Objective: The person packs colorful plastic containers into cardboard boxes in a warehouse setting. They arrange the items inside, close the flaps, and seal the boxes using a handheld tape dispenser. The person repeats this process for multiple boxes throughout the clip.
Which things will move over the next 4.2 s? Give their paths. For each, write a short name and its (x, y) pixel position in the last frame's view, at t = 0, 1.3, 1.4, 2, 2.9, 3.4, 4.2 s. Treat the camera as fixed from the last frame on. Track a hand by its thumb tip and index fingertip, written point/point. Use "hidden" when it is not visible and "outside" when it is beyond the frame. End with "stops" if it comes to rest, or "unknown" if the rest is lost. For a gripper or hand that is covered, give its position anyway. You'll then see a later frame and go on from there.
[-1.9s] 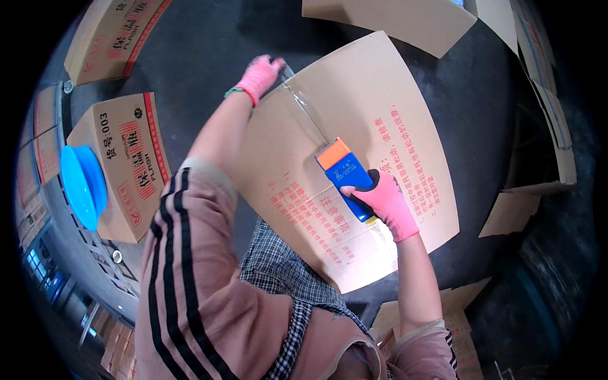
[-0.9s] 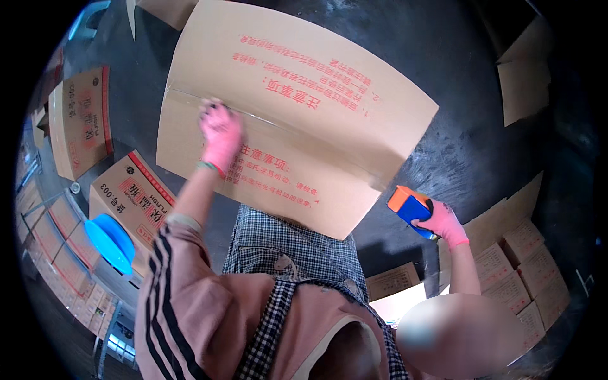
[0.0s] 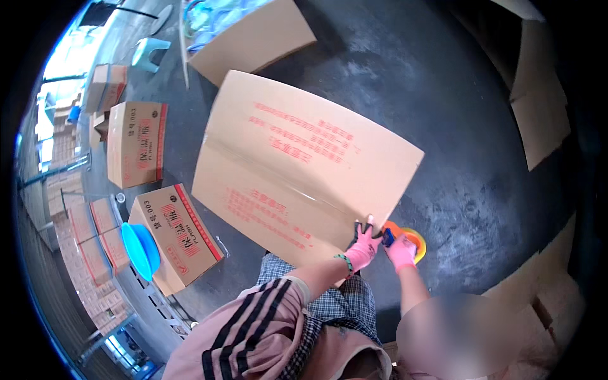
blue and orange tape dispenser: (403, 241) (292, 163) (292, 165) (206, 170) (198, 132) (189, 108) (189, 32)
cardboard box with red print: (302, 171) (298, 156) stops
cardboard box with red print: (245, 36) (245, 36) (245, 36) (245, 36) (240, 14) (230, 13) outside
left hand: (374, 254)/(381, 236) (167, 223)/(170, 223) (170, 220)/(173, 219) (194, 82)/(204, 86) (207, 75)/(211, 83) (204, 44)/(213, 38) (203, 32)/(212, 30)
right hand: (385, 246)/(398, 240) (286, 162)/(299, 169) (285, 162)/(299, 169) (203, 166)/(212, 173) (207, 125)/(209, 127) (191, 107)/(202, 103) (180, 27)/(191, 36)

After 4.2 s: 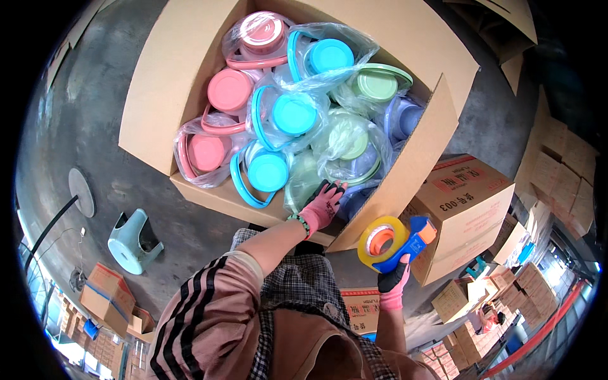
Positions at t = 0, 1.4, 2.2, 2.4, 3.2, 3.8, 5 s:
blue and orange tape dispenser: (395, 243) (390, 219) (374, 193) (376, 192) (374, 192) (376, 191) (406, 192)
cardboard box with red print: (299, 119) (298, 130) (290, 125) (291, 121) (290, 114) (322, 125) (331, 105)
bagged green flask: (307, 182) (315, 183) (355, 132) stops
left hand: (339, 209)/(343, 196) (341, 174)/(337, 181) (278, 175)/(244, 148) (305, 146)/(260, 132) (141, 144)/(145, 149) (217, 191)/(203, 176) (297, 148)/(280, 119)
right hand: (410, 257)/(403, 244) (391, 233)/(397, 220) (378, 196)/(377, 192) (384, 195)/(380, 191) (382, 194)/(379, 190) (384, 191)/(378, 187) (409, 195)/(408, 190)

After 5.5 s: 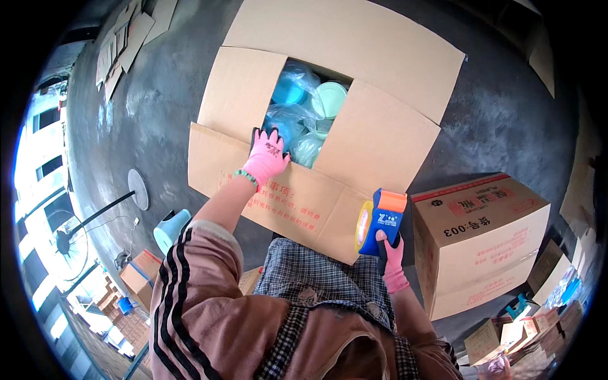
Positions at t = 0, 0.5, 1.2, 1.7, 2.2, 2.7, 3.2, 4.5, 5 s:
blue and orange tape dispenser: (382, 222) (382, 222) (380, 224) (378, 225) (382, 223) (485, 129) (419, 152) (330, 184) (271, 155)
cardboard box with red print: (318, 128) (324, 127) (323, 135) (324, 135) (326, 132) (326, 136) (298, 152) (289, 136) (289, 136)
left hand: (287, 153)/(273, 144) (280, 156)/(275, 154) (275, 115)/(262, 109) (306, 123)/(285, 107) (292, 154)/(274, 132) (288, 151)/(261, 142) (290, 159)/(265, 150) (300, 164)/(310, 168) (198, 108)/(202, 117)
right hand: (378, 236)/(386, 225) (377, 232)/(384, 224) (373, 236)/(380, 226) (372, 237)/(378, 227) (376, 235)/(384, 226) (488, 119)/(483, 122) (434, 155)/(425, 137) (329, 197)/(343, 171) (265, 165)/(292, 153)

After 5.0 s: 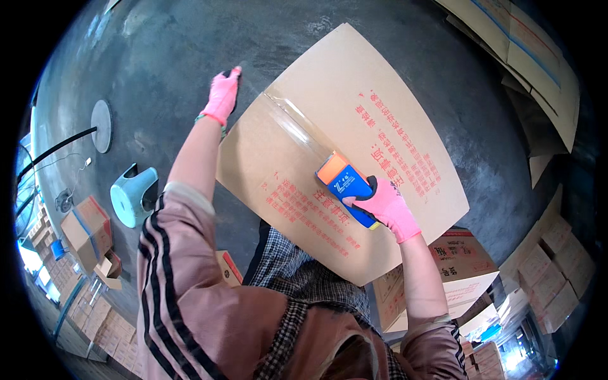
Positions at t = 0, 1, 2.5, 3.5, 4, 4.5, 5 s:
blue and orange tape dispenser: (348, 189) (428, 283) (361, 316) hidden hidden hidden hidden
cardboard box with red print: (344, 154) (357, 180) (382, 193) (335, 199) stops
left hand: (242, 69)/(239, 82) (320, 159)/(313, 144) (391, 265)/(394, 250) (261, 332)/(257, 321) (278, 350)/(278, 345) (334, 344)/(335, 340) (276, 358)/(281, 350)
right hand: (348, 204)/(365, 193) (426, 291)/(434, 279) (359, 320)/(360, 314) (394, 307)/(399, 301) (354, 312)/(365, 299) (307, 313)/(313, 298) (244, 320)/(239, 306)

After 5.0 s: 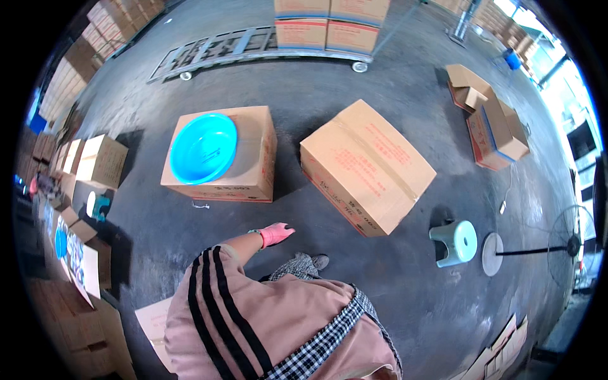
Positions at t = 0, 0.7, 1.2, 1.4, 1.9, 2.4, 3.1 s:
blue and orange tape dispenser: hidden hidden (359, 257) (352, 262) (375, 276) (419, 275) (469, 211)
blue plastic basin: (203, 148) (203, 148) (211, 155) (202, 152) (310, 179) (441, 262) (490, 187)
left hand: (292, 232)/(285, 229) (220, 268)/(226, 274) (204, 184)/(214, 185) (200, 183)/(208, 182) (270, 211)/(269, 209) (386, 251)/(390, 249) (444, 196)/(440, 194)
right hand: (361, 306)/(366, 308) (355, 273)/(363, 273) (348, 237)/(359, 241) (344, 248)/(356, 253) (365, 284)/(375, 289) (413, 282)/(420, 277) (487, 223)/(478, 225)

